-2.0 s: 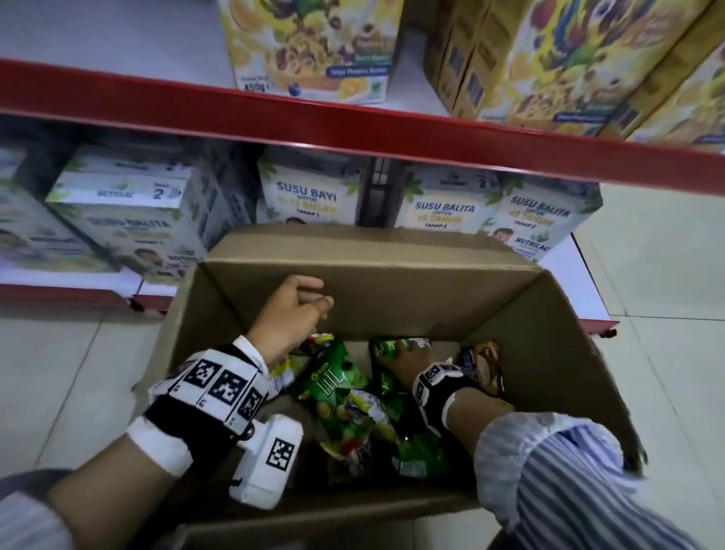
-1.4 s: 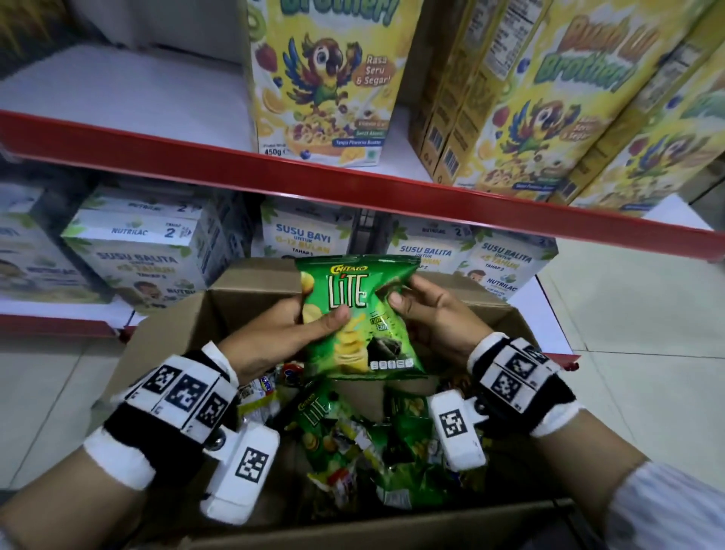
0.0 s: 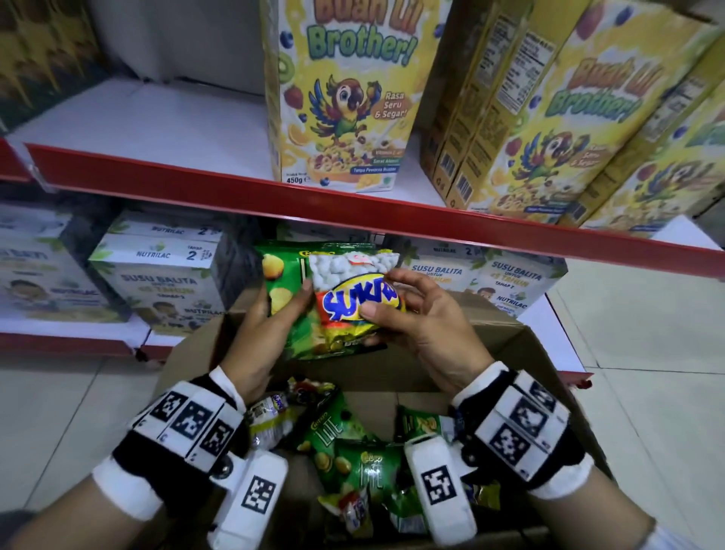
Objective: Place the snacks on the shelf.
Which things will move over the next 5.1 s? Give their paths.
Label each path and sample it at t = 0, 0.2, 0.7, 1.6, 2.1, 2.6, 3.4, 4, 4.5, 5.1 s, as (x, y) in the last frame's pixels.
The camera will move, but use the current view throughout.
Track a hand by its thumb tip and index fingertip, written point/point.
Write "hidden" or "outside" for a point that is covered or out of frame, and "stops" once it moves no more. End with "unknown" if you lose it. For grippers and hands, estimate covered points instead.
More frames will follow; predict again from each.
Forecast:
green Chitato Lite chip bag: (304, 297) (290, 300) (246, 298) (256, 283) (298, 304) (307, 258) hidden hidden hidden hidden
yellow Sukro peanut packet: (353, 297) (344, 309) (303, 314) (312, 292) (330, 312) (365, 277) hidden hidden hidden hidden
yellow Sukro peanut packet: (349, 510) (349, 510) (349, 510) (399, 327) (394, 316) (482, 216) hidden hidden hidden hidden
left hand: (308, 282)/(311, 268) (319, 296)/(313, 273) (280, 313)/(273, 283) (296, 293)/(274, 256) (336, 320)/(320, 281) (347, 269)/(329, 237) unknown
right hand: (369, 309)/(384, 278) (343, 322)/(361, 293) (351, 478)/(345, 464) (417, 332)/(395, 297) (390, 317)/(391, 302) (467, 247)/(480, 218) unknown

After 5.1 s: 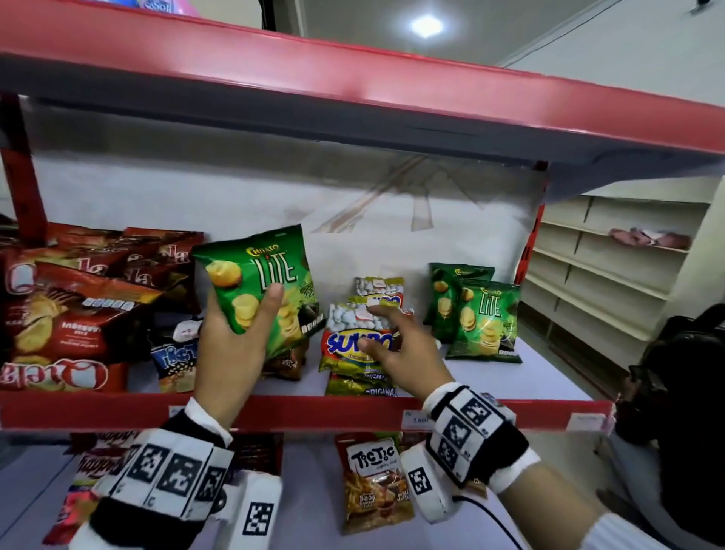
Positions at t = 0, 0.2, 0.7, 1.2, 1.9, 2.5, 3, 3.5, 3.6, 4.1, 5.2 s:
green Chitato Lite chip bag: (263, 293) (264, 284) (453, 302) (508, 331) (501, 348) (501, 348) hidden hidden hidden hidden hidden
yellow Sukro peanut packet: (357, 338) (351, 360) (345, 358) stops
left hand: (271, 288)/(253, 265) (269, 279)/(249, 256) (443, 295)/(418, 277) (493, 388)/(485, 380) (433, 381)/(435, 391) outside outside outside outside outside outside
right hand: (359, 339)/(367, 306) (348, 361)/(356, 317) (474, 300)/(474, 265) (518, 333)/(531, 324) (492, 374)/(490, 365) outside outside outside outside outside outside

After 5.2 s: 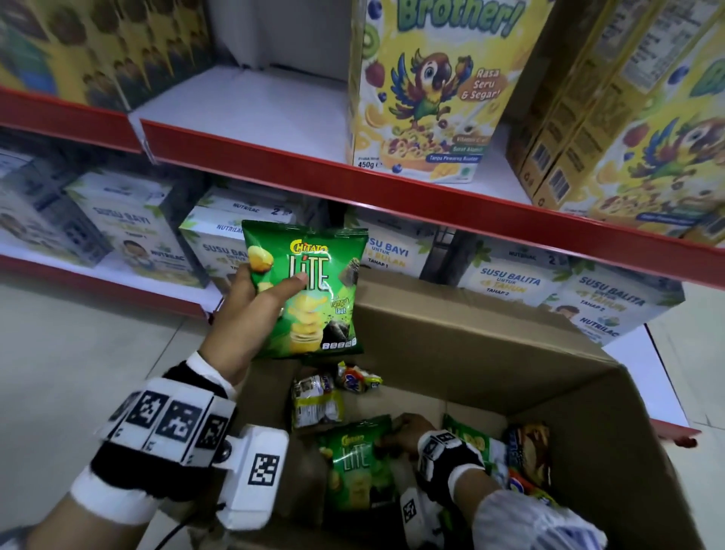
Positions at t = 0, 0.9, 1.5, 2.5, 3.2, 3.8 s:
green Chitato Lite chip bag: (308, 290) (283, 254) (213, 230) (297, 255) (290, 74) hidden
green Chitato Lite chip bag: (358, 463) (342, 324) (280, 300) (350, 314) (378, 209) hidden
yellow Sukro peanut packet: (358, 378) (353, 383) (350, 387) (457, 314) (541, 183) hidden
left hand: (299, 270)/(286, 259) (320, 300)/(313, 272) (249, 274)/(247, 251) (332, 302)/(323, 290) (356, 151)/(325, 150) unknown
right hand: (375, 445)/(389, 442) (384, 285)/(385, 266) (345, 388)/(352, 366) (487, 303)/(476, 294) (620, 118)/(604, 85) unknown

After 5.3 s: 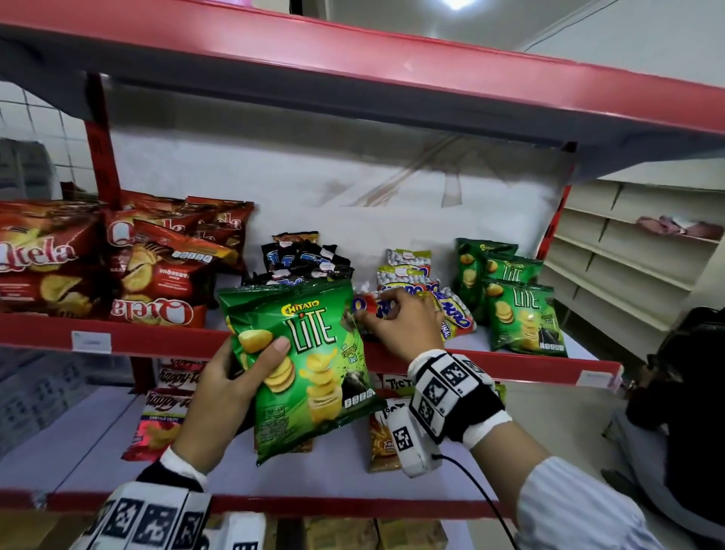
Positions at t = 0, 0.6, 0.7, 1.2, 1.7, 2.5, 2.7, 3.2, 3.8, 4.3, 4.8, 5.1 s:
green Chitato Lite chip bag: (244, 304) (300, 282) (323, 279) (423, 286) (477, 303) (478, 311) (476, 308) (476, 308) hidden hidden hidden hidden
green Chitato Lite chip bag: (306, 365) (369, 330) (388, 323) (551, 312) (544, 310) (559, 316) (558, 314) (558, 314) hidden hidden hidden hidden
yellow Sukro peanut packet: (372, 308) (355, 312) (352, 312) (339, 315) (339, 315) (339, 315) (339, 315) (339, 315) hidden hidden hidden hidden
left hand: (276, 353)/(277, 331) (354, 311)/(338, 289) (371, 302)/(356, 280) (441, 287)/(418, 277) (493, 302)/(454, 280) (473, 328)/(462, 299) (462, 352)/(463, 347) (354, 468)/(360, 466) outside outside outside outside
right hand: (356, 307)/(378, 300) (410, 300)/(403, 279) (415, 312)/(425, 272) (568, 307)/(592, 286) (566, 311)/(588, 286) (576, 329)/(588, 304) (522, 366)/(524, 336) (390, 490)/(393, 457) outside outside outside outside

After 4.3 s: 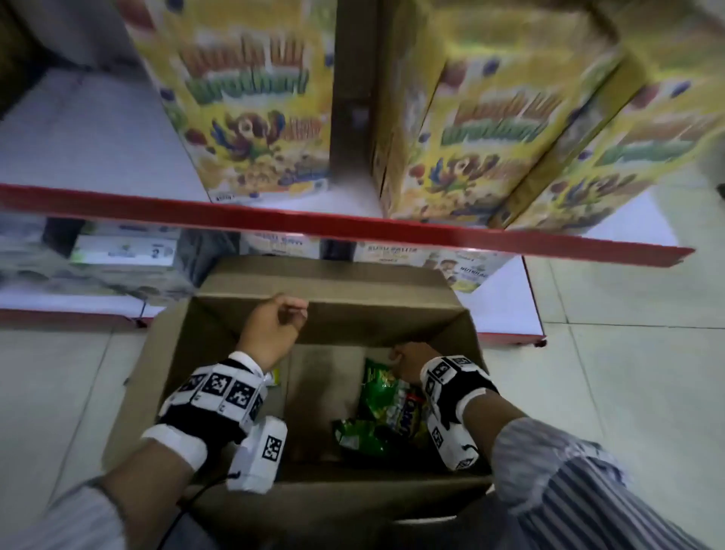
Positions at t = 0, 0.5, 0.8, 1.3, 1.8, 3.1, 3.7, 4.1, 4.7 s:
yellow Sukro peanut packet: (406, 411) (396, 427) (373, 403) (303, 344) (260, 336) (198, 308) (227, 307) (239, 334) (204, 330)
green Chitato Lite chip bag: (362, 438) (362, 438) (362, 438) (362, 438) (362, 438) (273, 310) (310, 343) (300, 348) (273, 329)
green Chitato Lite chip bag: hidden hidden hidden hidden hidden (318, 438) (318, 438) (318, 438) (356, 409)
left hand: (299, 313)/(305, 307) (285, 322)/(288, 315) (291, 309)/(296, 322) (305, 344)/(309, 321) (261, 315)/(263, 303) (250, 295)/(249, 266) (219, 287)/(241, 281) (282, 361)/(284, 320) (258, 345)/(242, 314)
right hand: (392, 366)/(393, 354) (389, 397)/(386, 389) (373, 358)/(371, 359) (339, 323)/(339, 300) (317, 363)/(328, 362) (280, 357)/(301, 287) (317, 339)/(310, 290) (325, 299)/(317, 300) (351, 402)/(357, 366)

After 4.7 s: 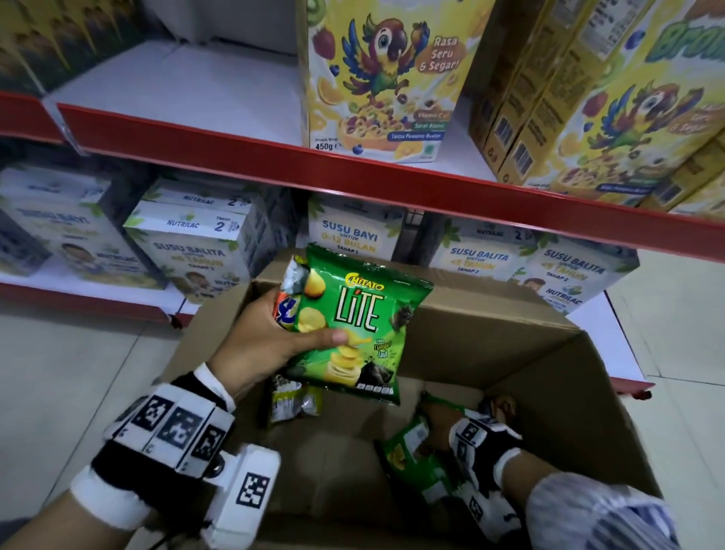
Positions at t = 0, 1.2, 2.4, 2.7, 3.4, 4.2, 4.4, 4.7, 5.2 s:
yellow Sukro peanut packet: (289, 301) (275, 275) hidden hidden hidden hidden hidden hidden hidden
green Chitato Lite chip bag: (353, 324) (316, 262) hidden hidden hidden hidden hidden hidden hidden
green Chitato Lite chip bag: (417, 456) (406, 282) hidden hidden hidden hidden hidden hidden hidden
left hand: (339, 339)/(322, 298) (342, 289)/(322, 258) unknown
right hand: (412, 445)/(417, 402) (448, 272)/(442, 248) unknown

